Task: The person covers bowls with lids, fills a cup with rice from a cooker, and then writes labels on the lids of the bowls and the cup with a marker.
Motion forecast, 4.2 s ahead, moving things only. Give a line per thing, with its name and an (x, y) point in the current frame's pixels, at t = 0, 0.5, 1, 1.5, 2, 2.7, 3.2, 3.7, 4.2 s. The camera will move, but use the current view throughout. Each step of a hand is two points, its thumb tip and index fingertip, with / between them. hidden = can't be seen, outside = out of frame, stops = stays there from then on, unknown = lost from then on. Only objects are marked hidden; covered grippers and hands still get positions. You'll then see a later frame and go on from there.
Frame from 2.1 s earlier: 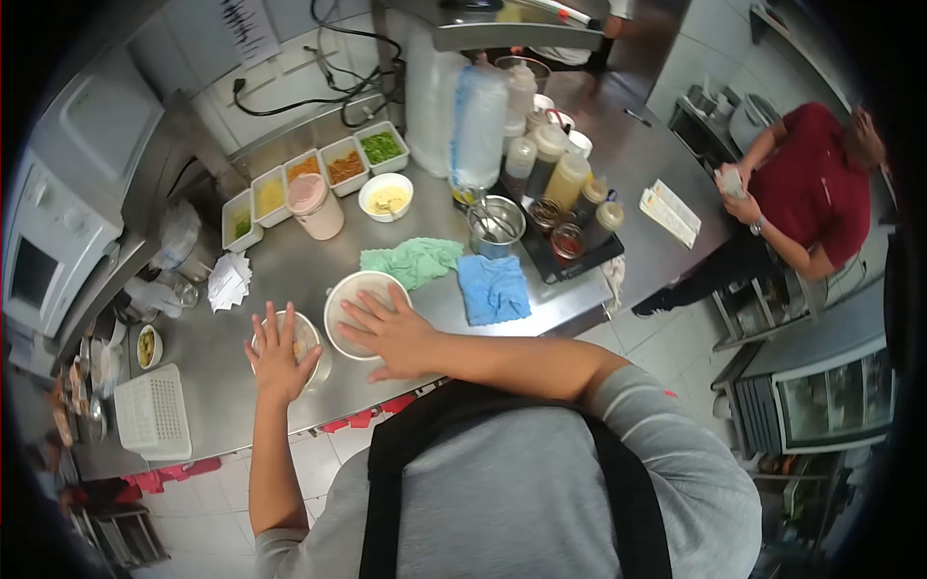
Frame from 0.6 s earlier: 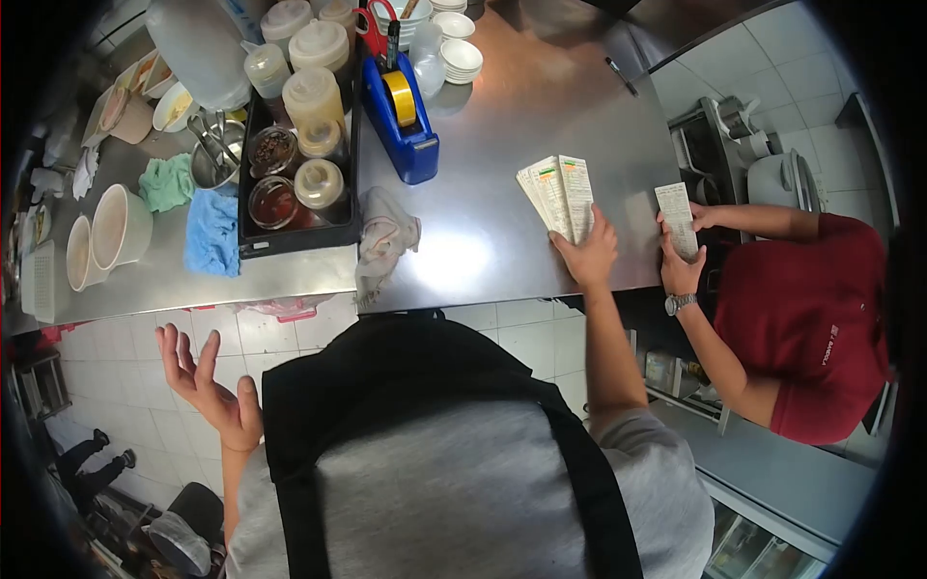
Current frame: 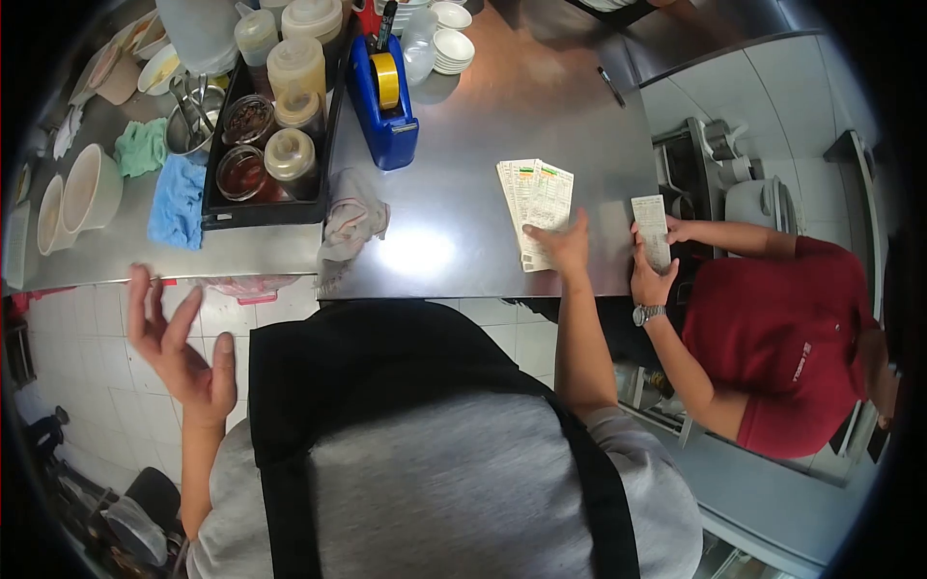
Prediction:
bunch of paper order slips: (536, 210) (515, 211) (517, 200) (533, 377) hidden hidden hidden hidden hidden
left hand: (219, 328)/(192, 287) (471, 253)/(468, 230) (496, 248)/(496, 195) (290, 377)/(260, 337) (133, 468)/(129, 451) (280, 571)/(283, 564) outside outside outside
right hand: (530, 229)/(575, 213) (525, 220)/(533, 208) (534, 204)/(561, 170) (469, 117)/(472, 78) (107, 486)/(99, 482) unknown

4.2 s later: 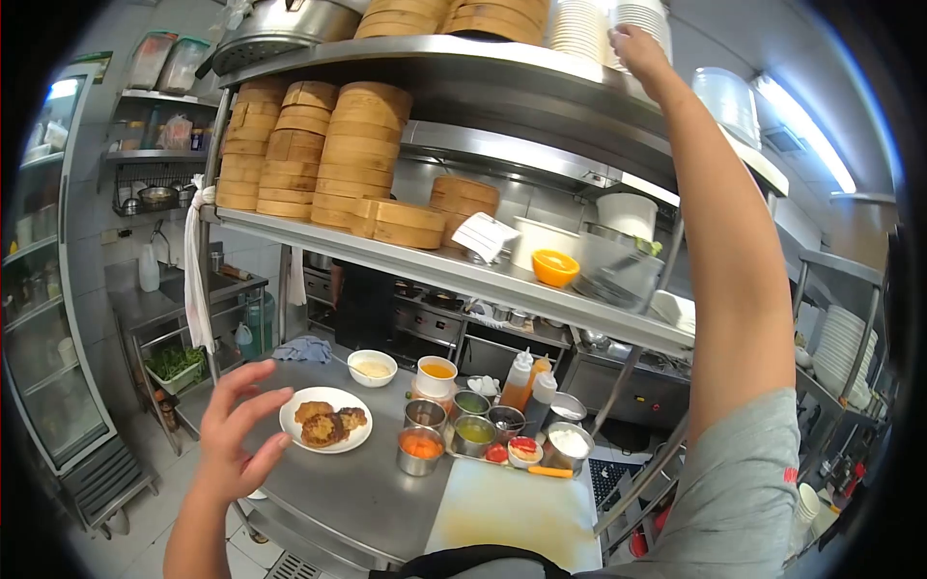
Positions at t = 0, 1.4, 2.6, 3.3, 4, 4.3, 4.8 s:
stack of white paper cups: (579, 28) (579, 28) (579, 36) (590, 18) (585, 18) (587, 19) (615, 16)
left hand: (284, 441)/(283, 397) (340, 225)/(355, 191) (504, 73)/(491, 44) (558, 3)/(526, 3) (590, 6)/(584, 6) (586, 6)/(590, 4) (586, 10)/outside
right hand: (609, 31)/(612, 31) (599, 7)/(623, 30) (618, 3)/(619, 21) outside/(614, 2) (604, 12)/(604, 31) (614, 18)/(614, 35) outside

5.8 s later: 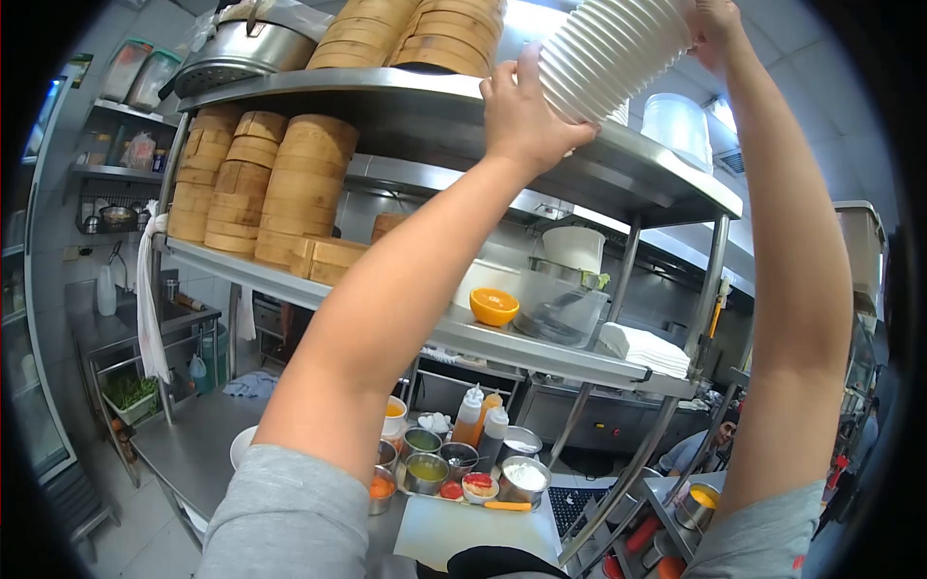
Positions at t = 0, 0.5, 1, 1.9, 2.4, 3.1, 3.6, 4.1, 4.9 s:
stack of white paper cups: (614, 52) (556, 127) (556, 103) hidden hidden hidden hidden hidden hidden
white paper cup: hidden (606, 27) (743, 79) hidden hidden (573, 524) hidden hidden hidden
left hand: (590, 128)/(534, 46) (542, 213)/(485, 148) (573, 136)/(510, 98) (548, 76)/(529, 63) unknown
right hand: outside outside/(619, 5) (774, 71)/(774, 70) unknown

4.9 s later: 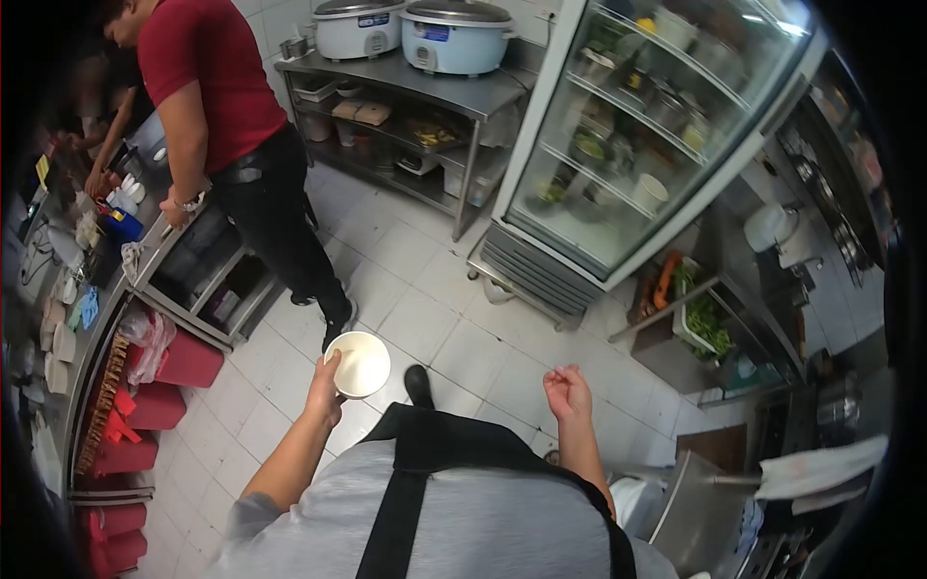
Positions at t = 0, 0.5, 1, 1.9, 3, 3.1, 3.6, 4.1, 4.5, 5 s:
white paper cup: (356, 365) (378, 178) (396, 112) (322, 69) (313, 35) (315, 36) (325, 32) (326, 31) (338, 46) (380, 40)
left hand: (338, 350)/(338, 349) (362, 187)/(362, 195) (375, 127)/(376, 138) (319, 76)/(324, 85) (309, 51)/(309, 56) (313, 52)/(311, 55) (326, 49)/(321, 47) (327, 49)/(322, 47) (337, 63)/(334, 58) (350, 59)/(351, 53)
right hand: (559, 367)/(573, 372) (535, 191)/(551, 188) (479, 99)/(493, 91) (357, 62)/(364, 56) (374, 3)/(375, 0) outside (373, 9)/(383, 7) (372, 8)/(381, 6) (373, 9)/(382, 8) (378, 24)/(387, 23)

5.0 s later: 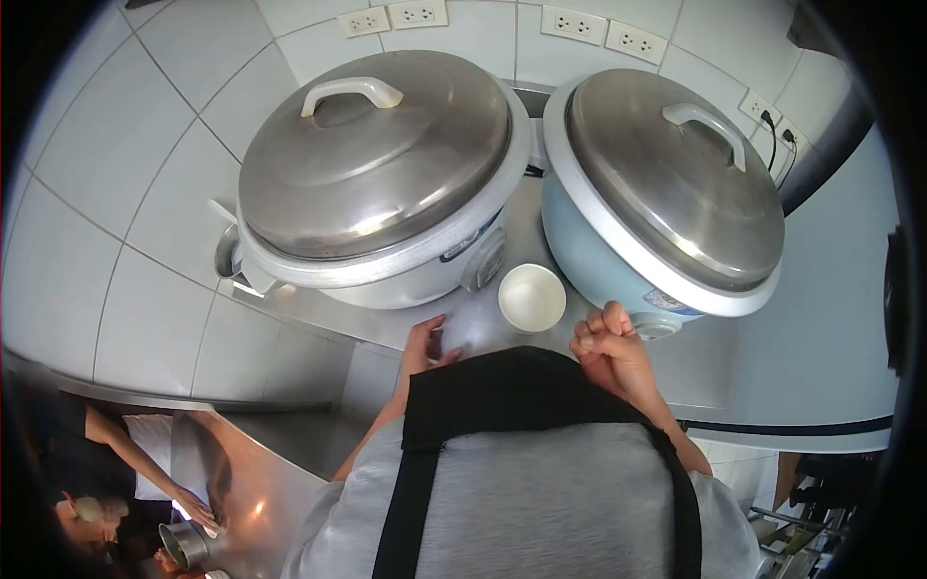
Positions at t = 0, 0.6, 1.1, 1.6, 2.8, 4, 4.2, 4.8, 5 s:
left hand: (459, 352)/(440, 319) (502, 346)/(512, 297) (500, 342)/(521, 297) (447, 350)/(433, 351) (453, 331)/(426, 331) (472, 346)/(466, 329) (460, 336)/(472, 287) (383, 321)/(463, 285) (452, 338)/(504, 312)
right hand: (585, 343)/(616, 336) (586, 330)/(619, 325) (579, 316)/(603, 324) (574, 304)/(589, 314) unknown

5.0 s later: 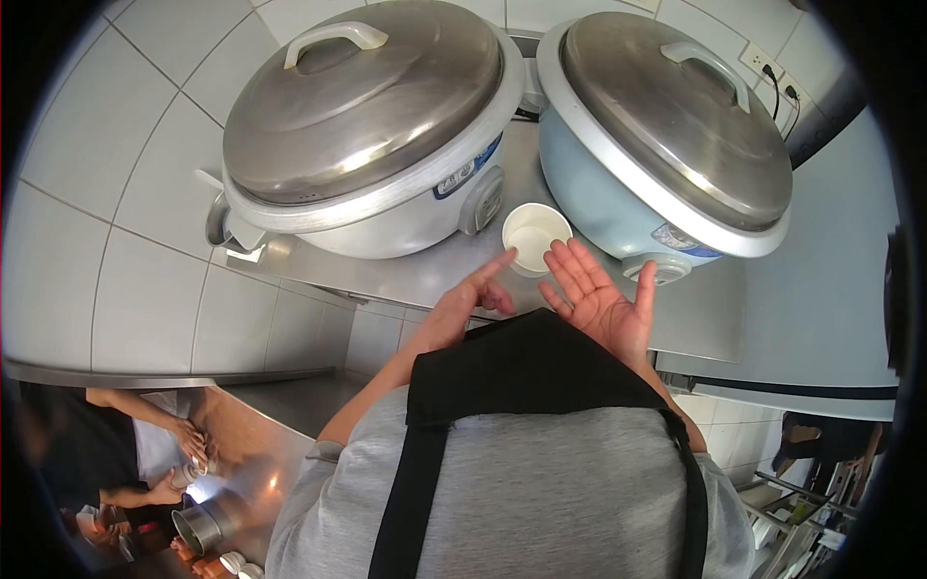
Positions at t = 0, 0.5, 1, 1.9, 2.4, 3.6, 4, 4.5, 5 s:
steel rice cooker lid with white handle: (362, 100) (362, 100) (362, 100) (362, 100) (362, 100) (362, 100) (357, 101) outside (671, 57)
left hand: (449, 273)/(505, 248) (495, 305)/(528, 277) (501, 298)/(525, 262) (506, 297)/(527, 260) (499, 296)/(520, 265) unknown

